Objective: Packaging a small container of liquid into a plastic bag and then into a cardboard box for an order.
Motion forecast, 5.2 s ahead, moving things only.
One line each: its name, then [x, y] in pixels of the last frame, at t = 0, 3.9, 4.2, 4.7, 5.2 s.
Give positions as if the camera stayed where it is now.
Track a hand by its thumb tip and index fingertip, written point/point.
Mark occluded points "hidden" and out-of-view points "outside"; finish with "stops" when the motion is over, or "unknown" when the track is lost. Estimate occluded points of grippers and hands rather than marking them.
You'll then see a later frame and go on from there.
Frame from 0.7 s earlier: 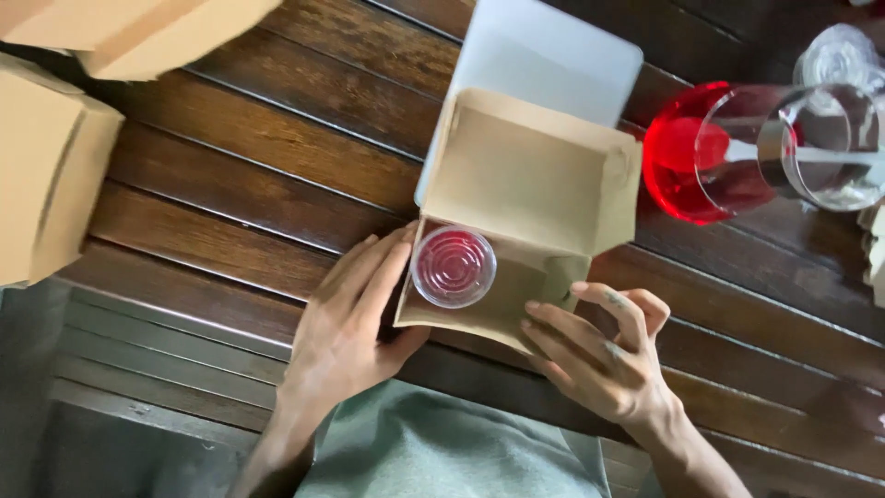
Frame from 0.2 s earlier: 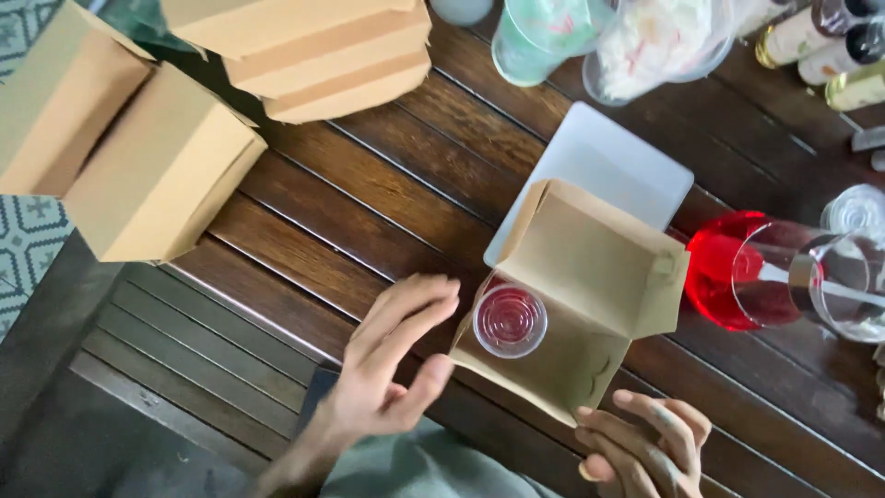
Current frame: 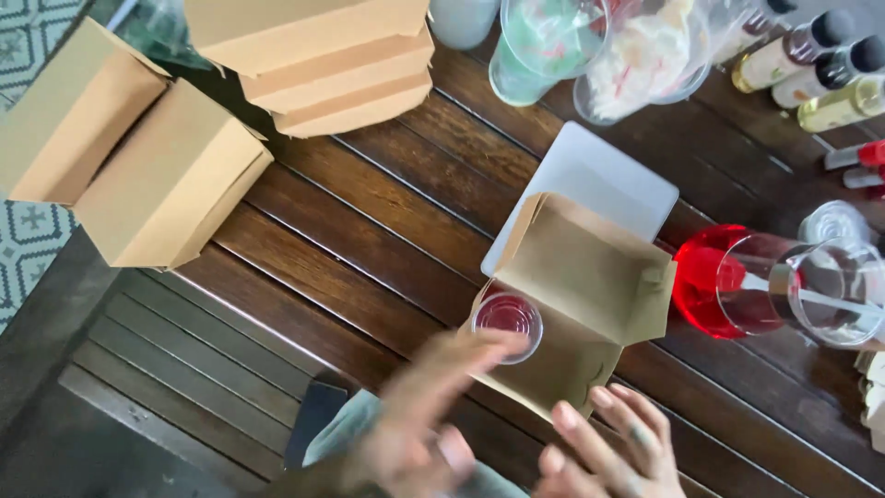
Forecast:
white plastic spoon in clear wrapper: hidden outside outside [814, 382] [641, 389]

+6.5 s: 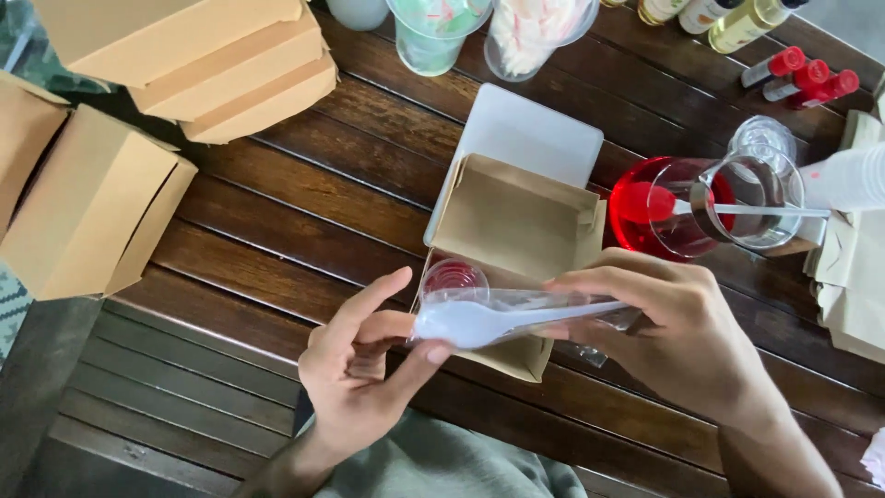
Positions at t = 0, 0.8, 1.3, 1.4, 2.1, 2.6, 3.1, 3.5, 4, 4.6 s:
white plastic spoon in clear wrapper: [519, 317] [511, 326] [496, 345] [495, 342] [527, 358] [515, 351] [485, 353] [494, 348] [485, 344] [481, 319]
left hand: [447, 364]/[397, 270] [453, 350]/[421, 293] [435, 343]/[407, 301] [435, 340]/[398, 307] [468, 367]/[437, 298] [466, 365]/[435, 312] [402, 358]/[370, 299] [420, 365]/[431, 364] [430, 366]/[435, 352] [410, 335]/[431, 329]
right hand: [554, 332]/[550, 288] [535, 340]/[545, 315] [508, 363]/[512, 335] [505, 361]/[508, 338] [492, 373]/[490, 301] [486, 355]/[484, 316] [539, 347]/[532, 313] [534, 350]/[517, 337] [519, 360]/[509, 332] [532, 331]/[504, 307]

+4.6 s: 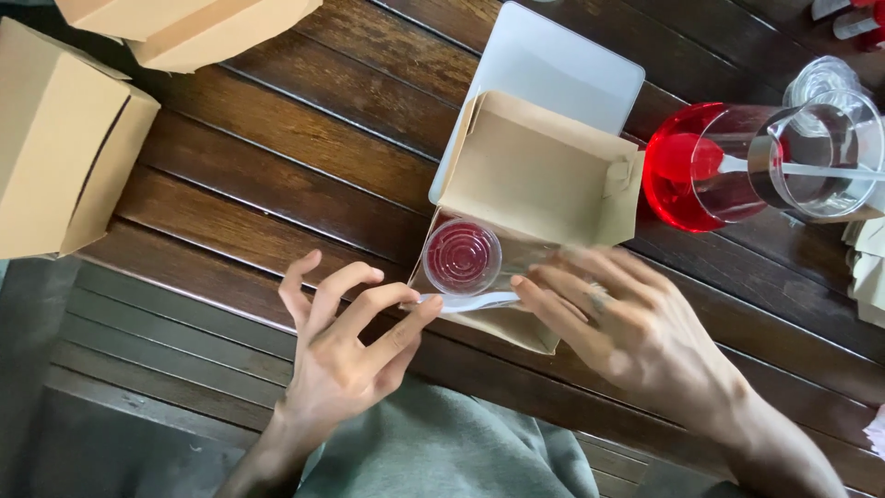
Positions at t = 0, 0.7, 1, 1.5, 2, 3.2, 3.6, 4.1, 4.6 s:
white plastic spoon in clear wrapper: [495, 295] [499, 287] [507, 286] [482, 291] [480, 291] [476, 289] [479, 286] [458, 290] [462, 286]
left hand: [414, 310]/[438, 306] [412, 308]/[433, 301] [410, 303]/[435, 299] [408, 306]/[400, 281] [407, 308]/[410, 297] [408, 308]/[403, 290] [414, 301]/[413, 297] [400, 301]/[406, 282] [401, 293]/[405, 271]
right hand: [551, 308]/[522, 282] [609, 287]/[550, 265] [623, 275]/[580, 269] [596, 281]/[559, 273] [564, 279]/[549, 270] [570, 270]/[550, 283] [568, 278]/[540, 277] [520, 290]/[504, 282] [526, 283]/[498, 281]

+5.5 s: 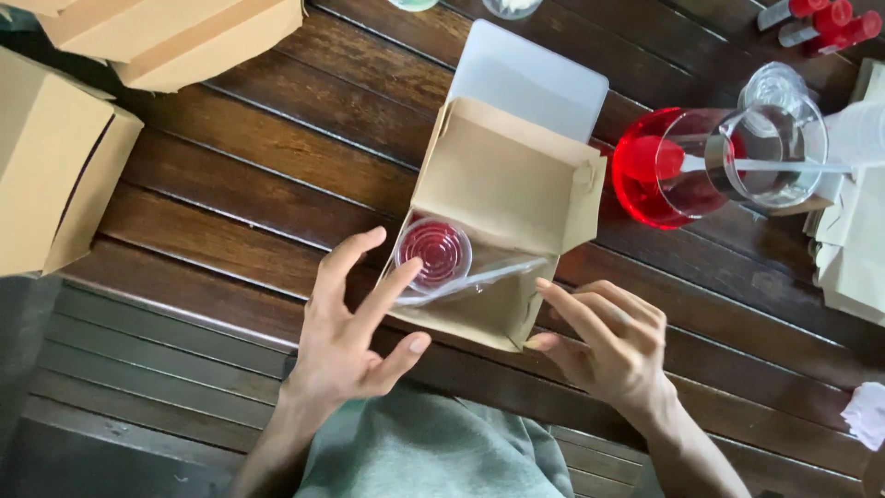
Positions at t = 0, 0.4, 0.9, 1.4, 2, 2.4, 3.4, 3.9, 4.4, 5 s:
white plastic spoon in clear wrapper: [474, 279] [474, 279] [474, 279] [474, 279] [474, 279] [474, 279] [512, 338] [503, 333] stops
small zip bag of cream-colored powder: hidden hidden hidden hidden outside outside outside outside outside [569, 168]
left hand: [415, 329]/[409, 266] [433, 347]/[433, 297] [435, 354]/[436, 305] [439, 378]/[449, 325] [396, 333]/[396, 294] [387, 320]/[392, 296] [340, 293]/[344, 277] [341, 288]/[333, 248] unknown
right hand: [533, 334]/[545, 286] [511, 364]/[517, 308] [502, 369]/[518, 314] [531, 394]/[546, 335] [598, 325]/[579, 296] [623, 316]/[600, 285] [576, 323]/[590, 304] outside outside [649, 139]/[622, 146]

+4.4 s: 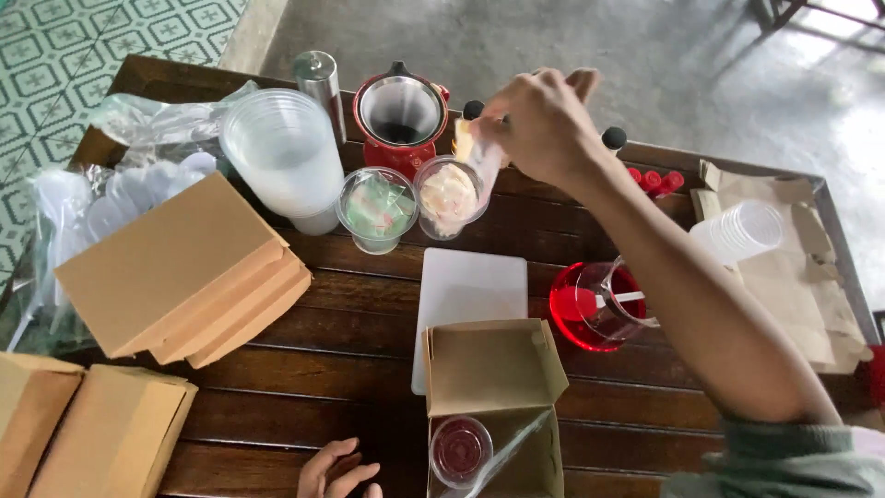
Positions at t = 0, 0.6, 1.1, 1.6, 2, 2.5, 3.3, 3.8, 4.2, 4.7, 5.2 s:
small zip bag of cream-colored powder: [477, 149] [512, 362] [534, 386] [529, 419] [527, 438] [525, 440] [525, 421] stops
right hand: [477, 135]/[484, 140] [544, 343]/[535, 347] [546, 362]/[536, 361] [526, 387]/[526, 379] [539, 403]/[536, 402] [548, 402]/[534, 397] [554, 405]/[553, 383] [548, 400]/[552, 375] [549, 394]/[550, 386] [560, 413]/[548, 397] [553, 413]/[554, 394]

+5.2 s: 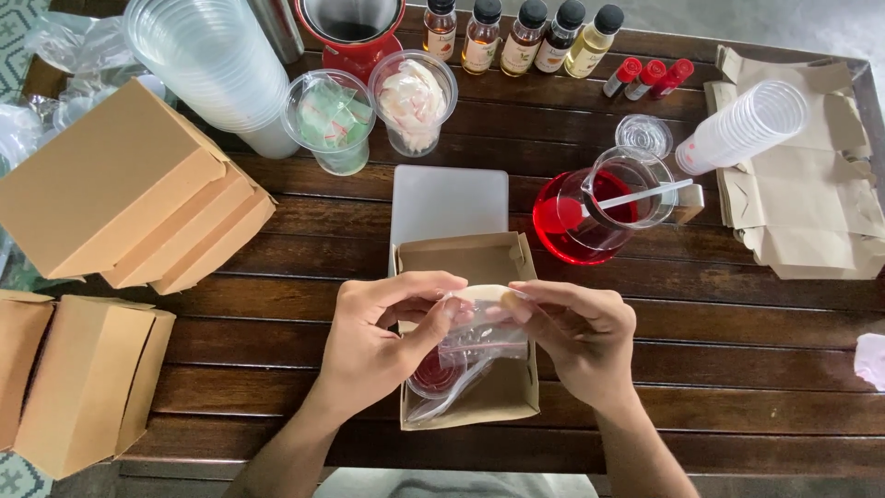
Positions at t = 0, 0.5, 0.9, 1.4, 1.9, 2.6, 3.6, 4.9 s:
small zip bag of cream-colored powder: [484, 318] [488, 326] [488, 314] [482, 311] [478, 309] [484, 300] [479, 301] [495, 392]
left hand: [458, 308]/[468, 289] [457, 310]/[470, 299] [461, 315]/[481, 309] [467, 314]/[473, 278] [454, 306]/[469, 298] [469, 317]/[474, 296] [471, 308]/[470, 280] [475, 314]/[474, 298]
right hand: [513, 310]/[513, 291] [514, 318]/[510, 294] [514, 324]/[504, 297] [500, 324]/[510, 273] [496, 316]/[495, 303] [500, 318]/[505, 300] [494, 308]/[496, 298] [546, 384]/[513, 382]

